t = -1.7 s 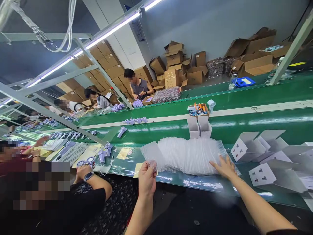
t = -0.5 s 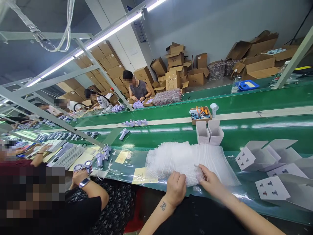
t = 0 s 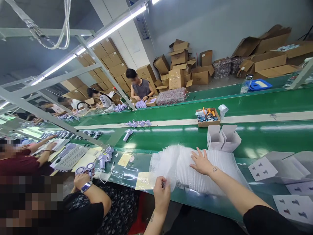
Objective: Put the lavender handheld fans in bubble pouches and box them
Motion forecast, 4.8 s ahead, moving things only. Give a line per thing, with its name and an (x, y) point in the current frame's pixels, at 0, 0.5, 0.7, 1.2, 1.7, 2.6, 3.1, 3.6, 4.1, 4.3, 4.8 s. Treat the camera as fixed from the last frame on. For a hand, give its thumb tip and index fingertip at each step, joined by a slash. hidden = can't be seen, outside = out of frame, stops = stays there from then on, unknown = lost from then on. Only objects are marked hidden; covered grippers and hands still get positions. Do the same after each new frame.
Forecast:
clear bubble pouch: (165, 166) (170, 160) (171, 160) (183, 157) (184, 155) (188, 168) (185, 166) (187, 166) (186, 157) stops
stack of bubble pouches: (198, 170) (195, 168) (191, 168) (192, 167) (187, 165) stops
pair of open white boxes: (223, 138) (223, 138) (223, 138) (223, 138) (236, 136) (243, 176) (241, 166) (246, 162) (249, 161) (249, 159) (247, 157)
left hand: (167, 180)/(166, 182) (165, 168)/(164, 171) (167, 166)/(165, 168) (176, 163)/(173, 164) (177, 164)/(175, 166) (181, 172)/(180, 174) (176, 170)/(175, 173) (180, 169)/(182, 171) (223, 183)/(221, 177) (226, 185)/(225, 182) (221, 187)/(221, 188)
right hand: (190, 164)/(189, 157) (230, 163)/(237, 163) (221, 161)/(226, 161) (225, 161)/(224, 160) (229, 135)/(227, 134) (247, 182)/(237, 172) (244, 167)/(239, 162) (251, 163)/(247, 158) (251, 165)/(247, 161) (251, 165)/(247, 160) (246, 160)/(241, 156)

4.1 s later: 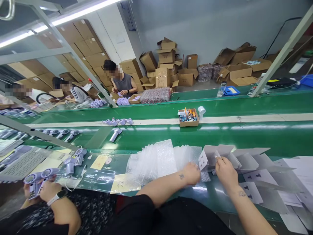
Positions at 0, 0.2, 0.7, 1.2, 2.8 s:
clear bubble pouch: (165, 157) (165, 157) (165, 157) (166, 159) (117, 215)
white marker pen: hidden hidden (213, 154) (211, 166) hidden
left hand: (196, 179)/(195, 173) (199, 181)/(199, 178) (195, 183)/(195, 184) (175, 180)/(170, 170) (107, 222)/(113, 224)
right hand: (218, 162)/(216, 157) (219, 161)/(216, 157) (215, 157)/(212, 154) (208, 173)/(206, 167) (153, 141)/(156, 142)

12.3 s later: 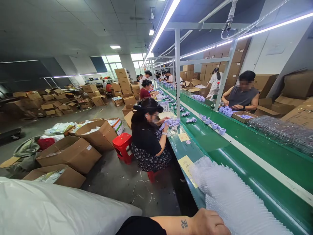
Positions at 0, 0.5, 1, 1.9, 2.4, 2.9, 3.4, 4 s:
clear bubble pouch: (218, 208) (219, 207) outside (232, 201) (244, 205) (260, 213) (219, 169) (174, 161)
stack of bubble pouches: (235, 199) (235, 199) (235, 199) (246, 210) (246, 202) stops
left hand: (222, 233)/(217, 232) outside/(220, 232) (220, 226)/(220, 226) (220, 198)/(223, 202) (230, 200)/(234, 203) (246, 209)/(252, 213) (208, 171)/(212, 172) (168, 164)/(170, 163)

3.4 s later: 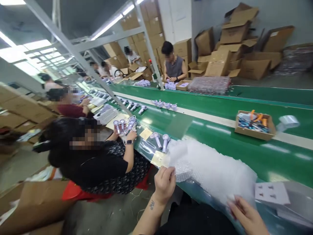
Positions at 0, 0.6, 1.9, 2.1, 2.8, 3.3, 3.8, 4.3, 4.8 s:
clear bubble pouch: (180, 161) (141, 180) (206, 179) (214, 185) (239, 206) outside outside outside outside
lavender handheld fan: (165, 142) (167, 142) (216, 200) (223, 206) (248, 234) outside outside outside outside
left hand: (172, 172)/(175, 170) (135, 190)/(137, 188) (200, 175)/(202, 174) (207, 179)/(210, 180) (240, 217)/(244, 215) (270, 234)/(267, 226) outside outside outside

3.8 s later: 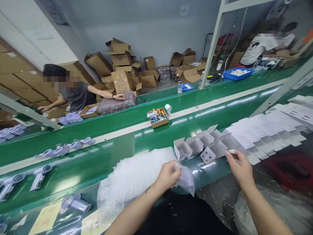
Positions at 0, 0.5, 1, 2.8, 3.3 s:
clear bubble pouch: (185, 179) (216, 150) (222, 164) hidden hidden
white fan box: (213, 153) (212, 166) (218, 168) hidden (171, 122)
lavender handheld fan: (185, 178) (226, 147) (234, 163) hidden hidden
lavender handheld fan: (76, 204) (76, 204) (76, 204) hidden (159, 162)
white marker pen: (231, 152) (223, 156) hidden hidden (164, 161)
left hand: (183, 171)/(185, 170) (207, 151)/(209, 148) (219, 156)/(216, 153) unknown
right hand: (220, 153)/(220, 154) (220, 159)/(219, 152) (217, 173)/(217, 158) unknown

